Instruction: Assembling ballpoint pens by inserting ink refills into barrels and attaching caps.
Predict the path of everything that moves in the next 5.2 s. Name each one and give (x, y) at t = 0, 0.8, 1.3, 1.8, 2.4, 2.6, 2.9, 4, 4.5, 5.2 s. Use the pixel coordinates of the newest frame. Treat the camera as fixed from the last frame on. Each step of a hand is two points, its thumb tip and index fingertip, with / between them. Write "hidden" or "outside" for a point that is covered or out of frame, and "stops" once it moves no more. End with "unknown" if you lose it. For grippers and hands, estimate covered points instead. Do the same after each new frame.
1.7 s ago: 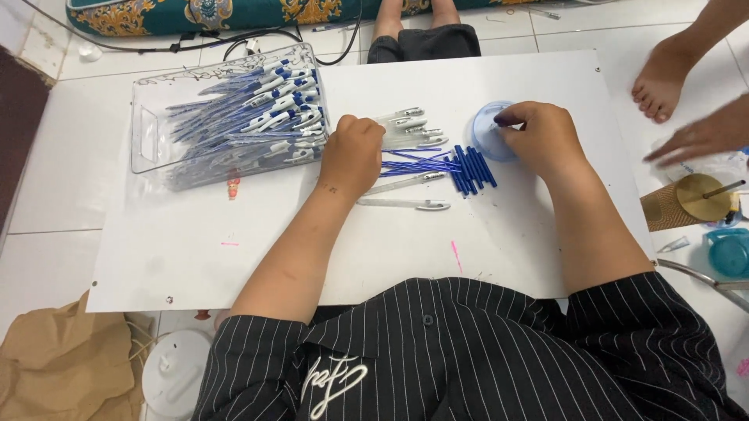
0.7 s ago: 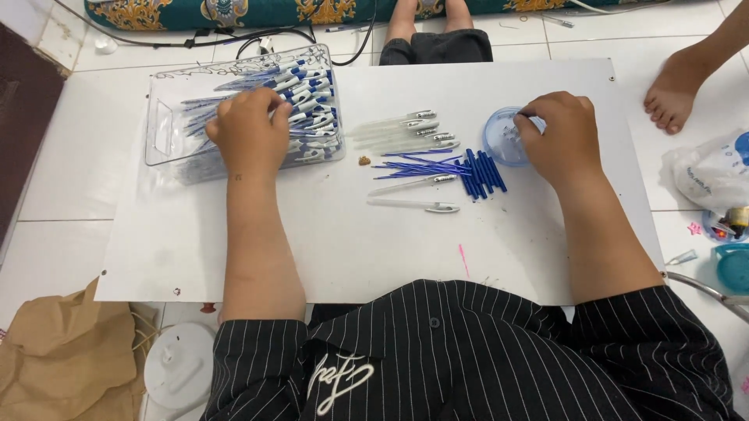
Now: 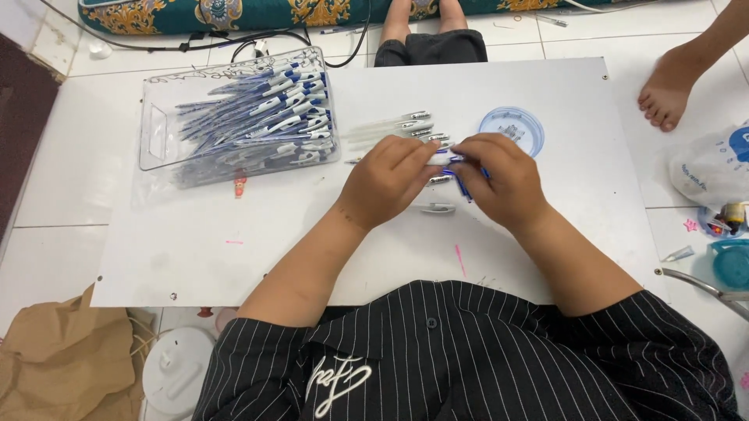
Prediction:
clear pen barrel with white clip: (410, 158) (406, 153) (388, 133) (410, 146) (406, 147) (387, 127) (368, 118) (422, 159) (406, 192) (404, 193)
short blue pen tube: (458, 158) (473, 144) (481, 146) hidden hidden hidden hidden hidden hidden hidden
thin blue ink refill: hidden hidden hidden hidden hidden (458, 133) (441, 146) hidden hidden hidden
left hand: (440, 165)/(441, 143) (425, 156)/(424, 147) (395, 137)/(395, 130) (411, 144)/(424, 139) (409, 140)/(424, 143) (379, 123)/(397, 123) (367, 116)/(384, 109) (441, 166)/(432, 178) (418, 192)/(419, 176) (296, 116)/(286, 122)
right hand: (458, 161)/(455, 146) (485, 132)/(480, 146) (499, 137)/(491, 129) (465, 140)/(453, 135) (462, 160)/(446, 148) (484, 142)/(472, 130) (475, 143)/(463, 134) (447, 167)/(444, 161) (516, 129)/(514, 117) (514, 126)/(520, 122)

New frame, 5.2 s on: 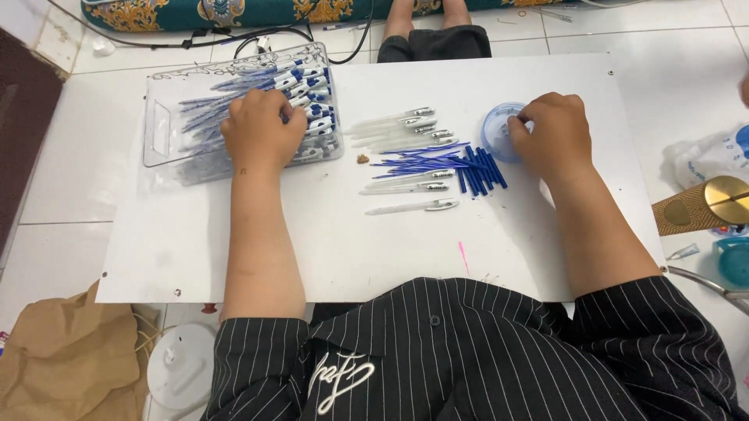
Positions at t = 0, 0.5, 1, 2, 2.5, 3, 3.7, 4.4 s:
clear pen barrel with white clip: hidden hidden (292, 101) (417, 151) (392, 137) (396, 136) (414, 157) (386, 124)
short blue pen tube: hidden hidden hidden (465, 148) (479, 115) (481, 161) hidden hidden
thin blue ink refill: hidden hidden hidden hidden hidden hidden (449, 163) (430, 149)
left hand: (299, 113)/(288, 118) (300, 96)/(290, 120) (321, 89)/(295, 103) (412, 159)/(422, 148) (395, 143)/(403, 132) (396, 142)/(400, 132) (408, 145)/(424, 146) (391, 129)/(393, 120)
right hand: (518, 123)/(524, 118) (516, 120)/(520, 114) (506, 112)/(504, 98) (472, 145)/(465, 145) (516, 112)/(501, 118) (493, 171)/(490, 161) (464, 164)/(455, 152) (481, 151)/(473, 137)

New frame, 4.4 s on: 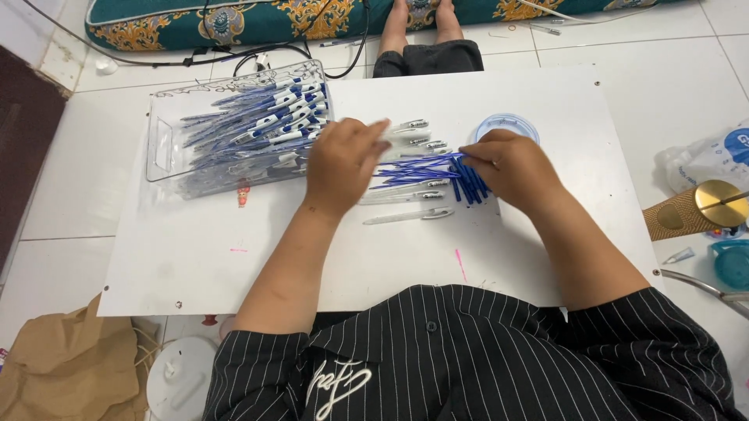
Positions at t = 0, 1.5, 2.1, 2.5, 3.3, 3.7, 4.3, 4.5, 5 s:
clear pen barrel with white clip: (377, 136) (394, 202) (399, 212) stops
clear pen barrel with white clip: hidden hidden hidden (285, 111) (418, 162) (419, 164) (382, 136) (382, 137) (372, 134)
short blue pen tube: hidden hidden hidden hidden (469, 154) (475, 148) (486, 121) (495, 117) (525, 103)
thin blue ink refill: hidden hidden hidden hidden hidden hidden (445, 125) (449, 124) (451, 108)
left hand: (385, 139)/(387, 131) (400, 206)/(402, 191) (282, 131)/(281, 129) (309, 100)/(301, 105) (416, 168)/(421, 148) (413, 165)/(423, 161) (377, 140)/(385, 136) (380, 141)/(383, 137) (375, 134)/(376, 130)
right hand: (473, 159)/(465, 146) (519, 141)/(514, 129) (515, 135)/(515, 128) (500, 120)/(511, 92) (477, 152)/(468, 147) (476, 145)/(471, 153) (513, 111)/(502, 124) (524, 106)/(508, 117) (562, 90)/(538, 107)

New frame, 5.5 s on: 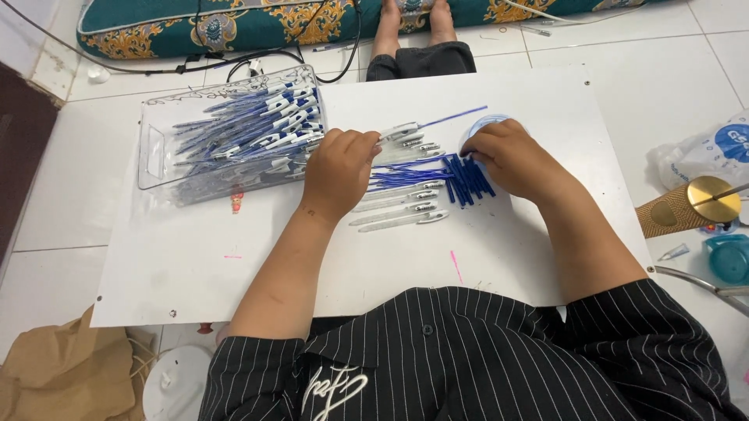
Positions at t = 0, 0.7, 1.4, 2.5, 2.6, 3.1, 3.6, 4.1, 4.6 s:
clear pen barrel with white clip: (376, 140) (376, 139) (404, 164) (392, 193) (394, 197) (394, 197) (394, 197) hidden hidden
clear pen barrel with white clip: hidden hidden hidden hidden hidden (270, 135) (320, 126) (400, 164) (401, 158)
short blue pen tube: hidden hidden hidden hidden hidden hidden (357, 125) (444, 160) (456, 152)
thin blue ink refill: (451, 117) (467, 135) hidden hidden hidden hidden hidden hidden hidden
left hand: (376, 143)/(378, 137) (374, 142)/(378, 135) (405, 156)/(415, 157) (391, 186)/(396, 175) (367, 151)/(365, 155) (298, 126)/(281, 131) (361, 122)/(342, 126) (406, 163)/(417, 153) (405, 165)/(413, 154)
right hand: (480, 155)/(465, 148) (506, 128)/(489, 127) (460, 136)/(434, 152) (488, 134)/(492, 126) (497, 128)/(501, 125) (501, 125)/(508, 123) (476, 127)/(477, 110) (456, 157)/(452, 157) (473, 134)/(468, 155)

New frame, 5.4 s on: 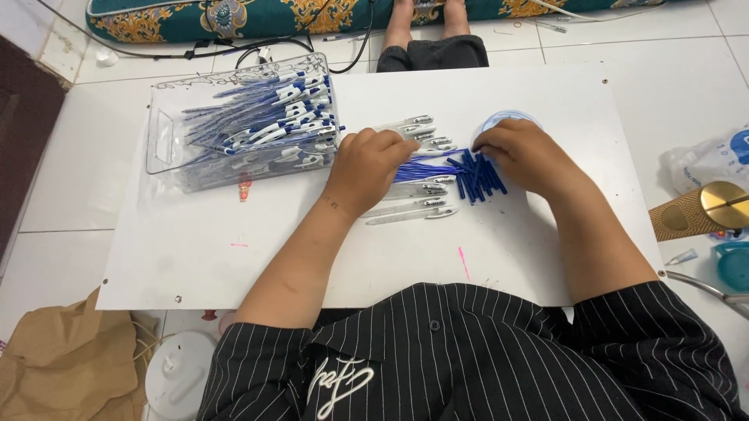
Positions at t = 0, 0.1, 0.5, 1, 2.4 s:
clear pen barrel with white clip: (404, 146) (405, 145) (406, 152) (387, 135) (402, 142)
short blue pen tube: (479, 156) (477, 152) (469, 138) stops
left hand: (402, 153)/(414, 147) (405, 153)/(418, 147) (407, 146)/(428, 145) (394, 137)/(408, 141) (406, 139)/(423, 136)
right hand: (487, 149)/(476, 143) (479, 146)/(470, 140) (445, 166)/(433, 154) (466, 159)/(454, 152) (510, 115)/(501, 113)

